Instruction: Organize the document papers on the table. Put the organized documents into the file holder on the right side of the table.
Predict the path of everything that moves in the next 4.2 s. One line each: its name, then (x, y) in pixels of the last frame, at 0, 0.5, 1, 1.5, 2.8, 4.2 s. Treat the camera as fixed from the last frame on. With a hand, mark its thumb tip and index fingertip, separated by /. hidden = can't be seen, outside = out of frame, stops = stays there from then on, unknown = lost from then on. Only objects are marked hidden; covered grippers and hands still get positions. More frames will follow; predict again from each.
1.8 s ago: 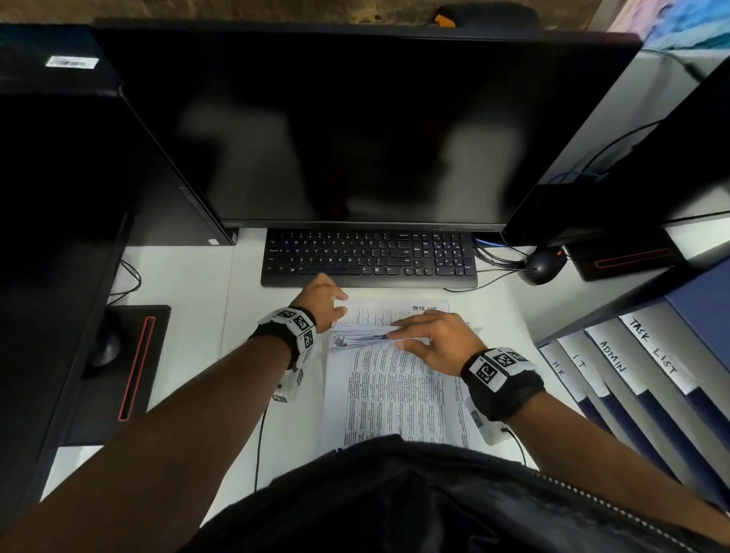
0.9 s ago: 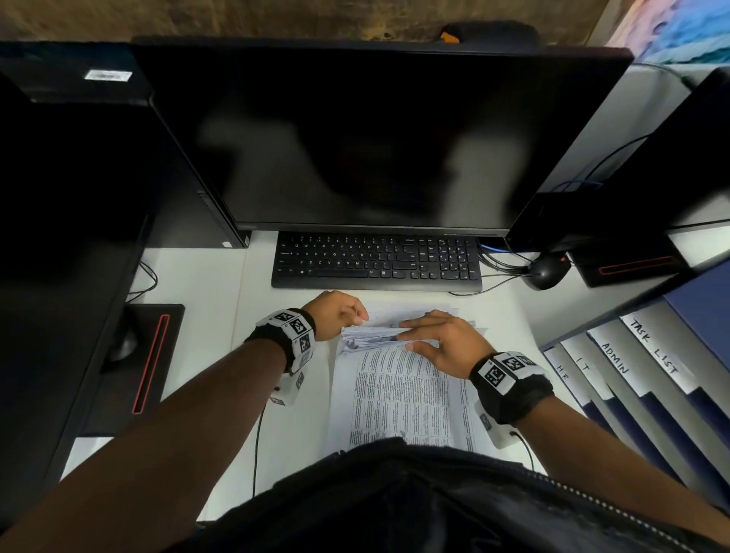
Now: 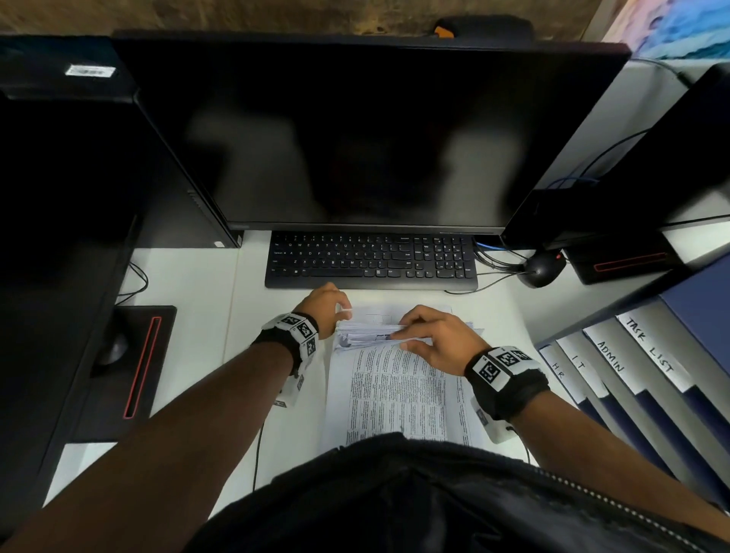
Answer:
stack of printed papers: (397, 385) (395, 389) (395, 388) (394, 390) (399, 363) (417, 373)
left hand: (342, 318)/(348, 313) (355, 308)/(360, 322) (343, 315)/(342, 306) (355, 331)/(367, 328) (360, 311)/(357, 298) (387, 318)/(385, 313)
right hand: (403, 345)/(390, 337) (403, 345)/(388, 336) (404, 354)/(386, 344) (401, 351)/(387, 340) (429, 265)/(431, 249) (472, 315)/(473, 298)

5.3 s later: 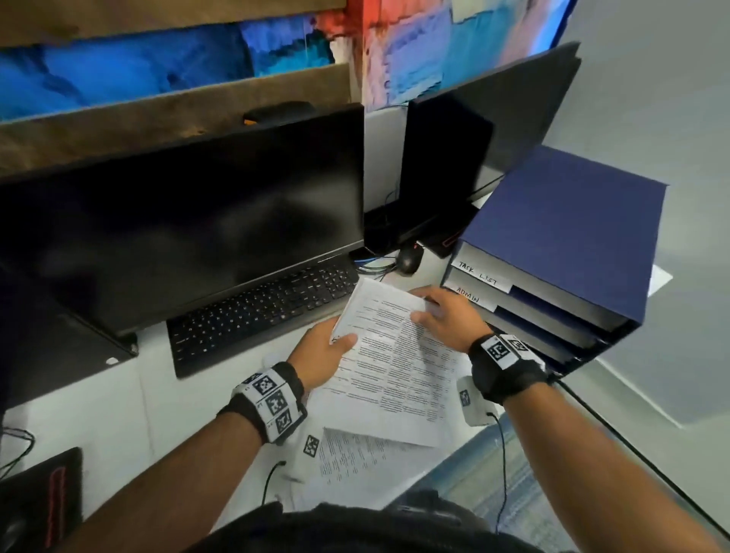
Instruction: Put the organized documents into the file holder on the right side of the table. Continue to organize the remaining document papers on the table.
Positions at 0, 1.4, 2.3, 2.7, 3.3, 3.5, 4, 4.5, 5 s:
stack of printed papers: (390, 365) (437, 354) (473, 351) (481, 355) (497, 336) (498, 331) hidden hidden hidden
pile of printed papers with handwritten headings: (354, 458) (354, 458) (354, 458) (354, 458) (354, 458) (354, 458) (354, 458) (354, 458) (349, 406)
left hand: (355, 333)/(363, 319) (389, 337)/(392, 326) (418, 354)/(422, 347) (455, 373)/(452, 370) (469, 339)/(469, 346) (477, 336)/(477, 338) (497, 340)/(484, 322) (357, 344)/(359, 337) (283, 379)/(280, 359)
right hand: (413, 314)/(412, 295) (502, 366)/(510, 326) (514, 402)/(518, 400) (541, 380)/(541, 363) (542, 370)/(538, 381) (535, 367)/(533, 378) (531, 357)/(524, 353) (439, 340)/(432, 334) (380, 354)/(383, 340)

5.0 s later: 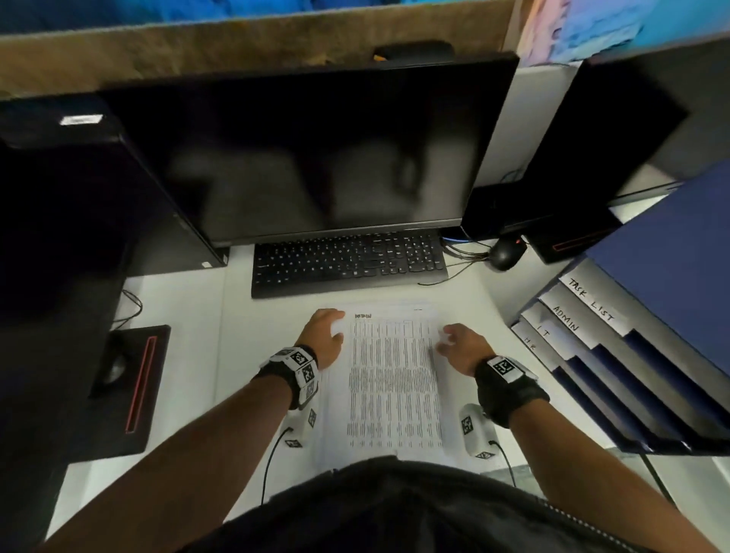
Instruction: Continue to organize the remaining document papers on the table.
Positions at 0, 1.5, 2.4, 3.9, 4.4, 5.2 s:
pile of printed papers with handwritten headings: (391, 384) (369, 379) (381, 377) (384, 371) stops
left hand: (337, 333)/(341, 313) (347, 330)/(350, 325) (336, 330)/(336, 319) (343, 321)/(349, 321) (327, 327)/(331, 305) (342, 329)/(336, 305)
right hand: (439, 344)/(446, 330) (406, 323)/(409, 303) (380, 342)/(377, 342) (378, 330)/(373, 328) (380, 346)/(370, 334) (380, 328)/(374, 325)

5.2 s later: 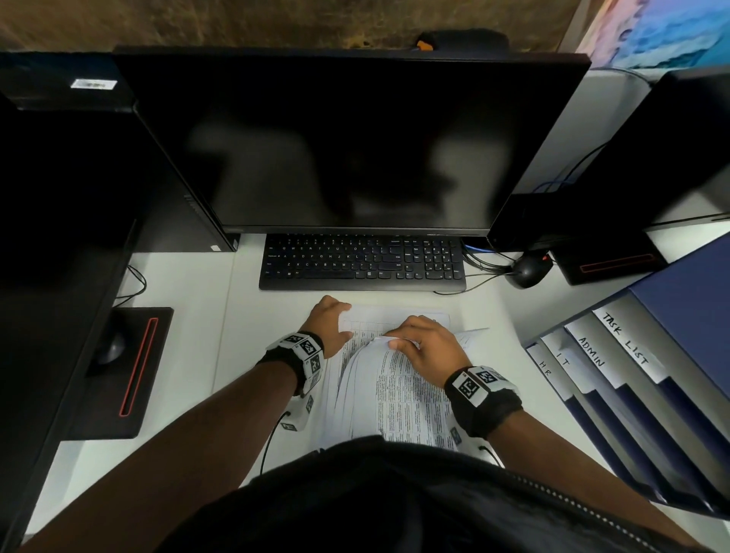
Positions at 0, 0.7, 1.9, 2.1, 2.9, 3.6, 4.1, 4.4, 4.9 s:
left hand: (350, 332)/(347, 306) (343, 320)/(343, 304) (344, 320)/(345, 301) (347, 316)/(350, 308) (341, 316)/(343, 305) (341, 318)/(345, 308) (357, 323)/(358, 322) (342, 307)/(349, 303) (348, 329)/(346, 306)

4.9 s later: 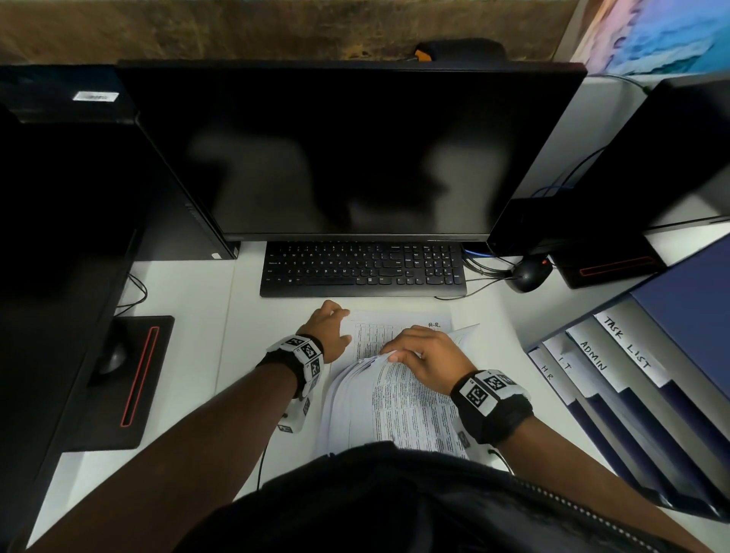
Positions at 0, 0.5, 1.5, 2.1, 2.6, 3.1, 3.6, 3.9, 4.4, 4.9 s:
left hand: (349, 335)/(347, 313) (361, 327)/(362, 315) (348, 328)/(348, 309) (349, 323)/(351, 307) (373, 333)/(357, 348) (350, 328)/(344, 309) (364, 333)/(362, 332) (371, 322)/(372, 334) (351, 333)/(349, 306) (350, 323)/(350, 318)

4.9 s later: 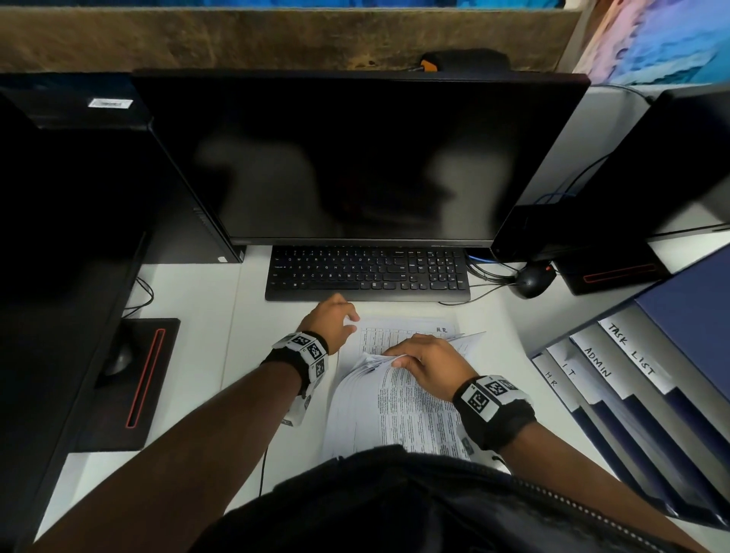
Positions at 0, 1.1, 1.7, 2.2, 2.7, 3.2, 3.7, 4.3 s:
left hand: (354, 327)/(354, 322) (367, 324)/(370, 331) (359, 335)/(358, 310) (358, 335)/(353, 314) (358, 327)/(355, 321) (370, 351)/(375, 348) (352, 335)/(351, 312) (364, 347)/(364, 338)

